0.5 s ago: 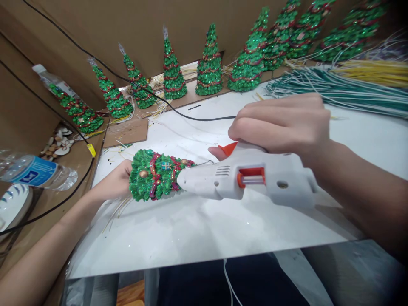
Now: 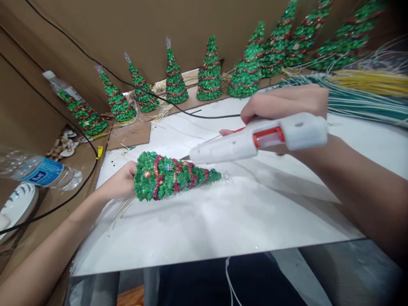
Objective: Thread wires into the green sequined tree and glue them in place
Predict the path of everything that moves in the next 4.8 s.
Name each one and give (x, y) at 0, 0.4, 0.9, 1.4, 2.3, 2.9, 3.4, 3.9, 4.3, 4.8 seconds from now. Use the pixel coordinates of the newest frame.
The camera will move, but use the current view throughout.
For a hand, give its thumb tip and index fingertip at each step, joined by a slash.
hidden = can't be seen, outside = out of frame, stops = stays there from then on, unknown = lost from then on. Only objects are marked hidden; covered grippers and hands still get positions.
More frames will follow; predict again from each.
green sequined tree with red garland: hidden (168, 177) (166, 178) (168, 180) (166, 180) (166, 177) (166, 166) (160, 167) (156, 168) (155, 168)
white hot glue gun: hidden (222, 114) (208, 134) (212, 133) stops
thin yellow wire: hidden hidden hidden hidden hidden (288, 103) (290, 92) (285, 67) (251, 89) (221, 119)
right hand: (227, 129)/(249, 128) (229, 120)/(227, 113) (225, 131)/(214, 128) (232, 125)/(219, 120) (294, 120)/(297, 119) (307, 104)/(298, 105) (309, 93)/(301, 94) (312, 60)/(302, 72) (263, 77)/(251, 95) (227, 116)/(225, 125)

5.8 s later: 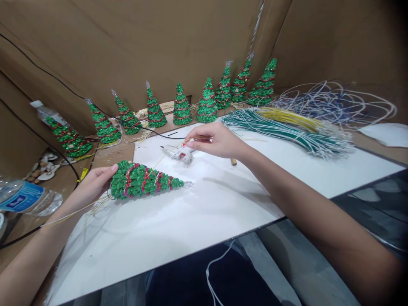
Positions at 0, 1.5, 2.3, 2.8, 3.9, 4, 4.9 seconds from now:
thin yellow wire: (182, 145) (160, 180) (157, 181) (149, 182) (162, 188) (159, 188) (164, 186)
left hand: (123, 167)/(128, 173) (122, 167)/(129, 171) (122, 169)/(127, 172) (118, 168)/(122, 179) unknown
right hand: (187, 145)/(186, 145) (163, 177)/(164, 179) (160, 178)/(165, 182) (160, 185)/(151, 187) (170, 192)/(166, 192) (167, 189)/(164, 195) (168, 190)/(164, 189)

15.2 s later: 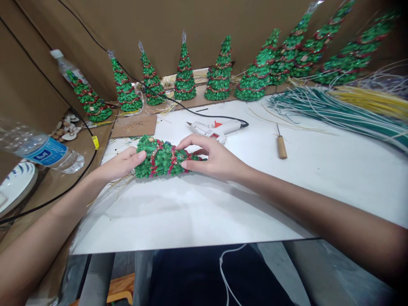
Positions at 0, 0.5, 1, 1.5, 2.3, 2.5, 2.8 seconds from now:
left hand: (148, 153)/(147, 170) (149, 153)/(148, 173) (150, 151)/(157, 169) (150, 153)/(156, 172) (151, 150)/(167, 162) stops

